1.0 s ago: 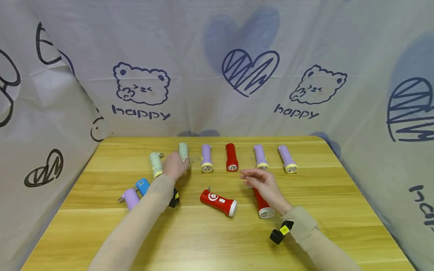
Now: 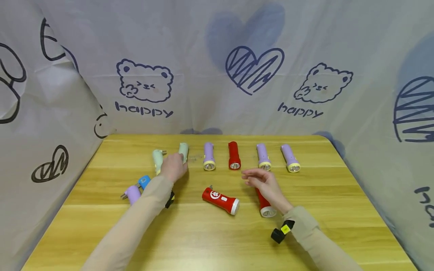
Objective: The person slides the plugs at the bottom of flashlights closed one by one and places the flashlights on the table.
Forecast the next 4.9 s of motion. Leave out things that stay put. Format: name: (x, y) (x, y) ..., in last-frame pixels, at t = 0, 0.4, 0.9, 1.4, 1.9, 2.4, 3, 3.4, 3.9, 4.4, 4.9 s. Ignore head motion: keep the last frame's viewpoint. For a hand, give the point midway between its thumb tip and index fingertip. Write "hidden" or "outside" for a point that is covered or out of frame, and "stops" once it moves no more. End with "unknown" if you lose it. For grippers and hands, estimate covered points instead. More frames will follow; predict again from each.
red flashlight with QR sticker: (264, 202) (264, 202) (264, 202) (264, 202) (264, 202) (264, 202) (264, 199) (264, 197) (260, 195) (254, 187) (247, 186)
left hand: (185, 161) (185, 159) (183, 151) (190, 149) (215, 171) (238, 192) (244, 192) (243, 188) (240, 181) (233, 172) (227, 163)
right hand: (242, 173) (242, 173) (246, 171) (264, 166) (260, 179) (262, 194) (259, 197) (259, 197) (257, 195) (250, 186) (243, 182)

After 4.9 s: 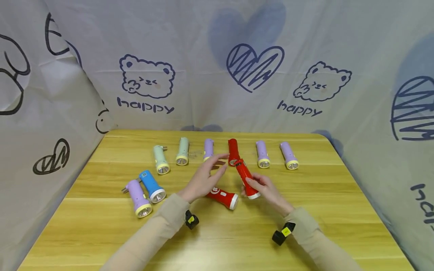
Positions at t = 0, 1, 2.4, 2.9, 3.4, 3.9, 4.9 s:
left hand: (227, 159) (231, 160) (234, 163) (233, 160) (232, 161) (230, 165) (232, 169)

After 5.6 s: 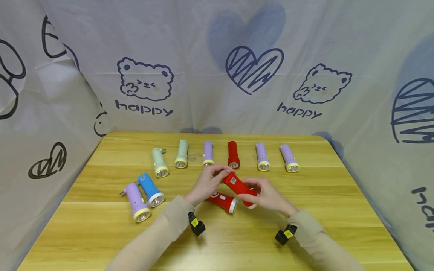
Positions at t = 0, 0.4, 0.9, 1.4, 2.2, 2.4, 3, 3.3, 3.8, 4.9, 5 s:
red flashlight with QR sticker: (240, 189) (241, 191) (248, 195) (261, 191) (294, 190) (299, 194) (307, 196) (305, 196) (304, 198) stops
left hand: (231, 169) (233, 168) (232, 168) (234, 174) (235, 176) (235, 178) (235, 178) (235, 178) (235, 179) (219, 172) (216, 171)
right hand: (235, 188) (236, 190) (242, 193) (254, 190) (286, 188) (290, 192) (298, 188) (297, 188) (296, 190) (276, 172) (268, 172)

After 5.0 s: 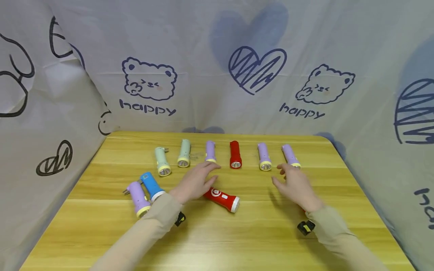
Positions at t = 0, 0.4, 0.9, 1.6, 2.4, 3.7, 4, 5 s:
red flashlight with white emblem: (222, 199) (222, 199) (221, 197) (219, 198) (227, 198) (248, 188) (243, 186) (240, 182)
left hand: (218, 170) (206, 171) (198, 177) (198, 184) (200, 181) (221, 167) (229, 165) (234, 169)
right hand: (270, 171) (236, 175) (216, 189) (217, 197) (223, 198) (241, 183) (238, 182) (234, 178)

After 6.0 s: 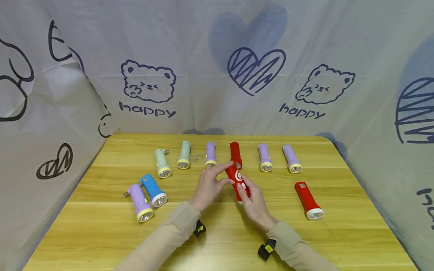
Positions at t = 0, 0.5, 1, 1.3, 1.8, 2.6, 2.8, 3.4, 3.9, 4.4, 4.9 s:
red flashlight with white emblem: (238, 183) (238, 183) (237, 181) (236, 181) (237, 182) (237, 185) (237, 189) (242, 192) (253, 195) (268, 195) (274, 199)
left hand: (232, 170) (231, 169) (228, 169) (229, 170) (229, 171) (229, 173) (229, 175) (230, 177) (229, 176) (233, 183) (235, 186)
right hand: (234, 176) (234, 176) (234, 176) (233, 176) (234, 178) (232, 180) (233, 184) (237, 187) (247, 189) (261, 190) (268, 194)

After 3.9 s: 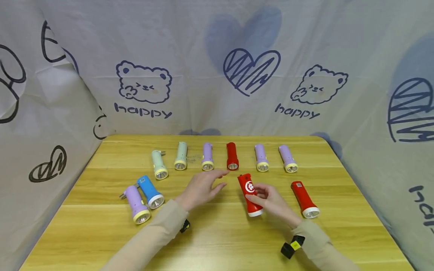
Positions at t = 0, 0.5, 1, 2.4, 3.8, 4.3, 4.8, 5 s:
red flashlight with white emblem: (250, 195) (265, 195) (271, 198) stops
left hand: (226, 176) (230, 183) (232, 186) (230, 186) (200, 171) (175, 152) (170, 152) (169, 154)
right hand: (244, 190) (257, 190) (264, 194) (265, 191) (228, 178) (214, 173) (211, 174) (210, 175)

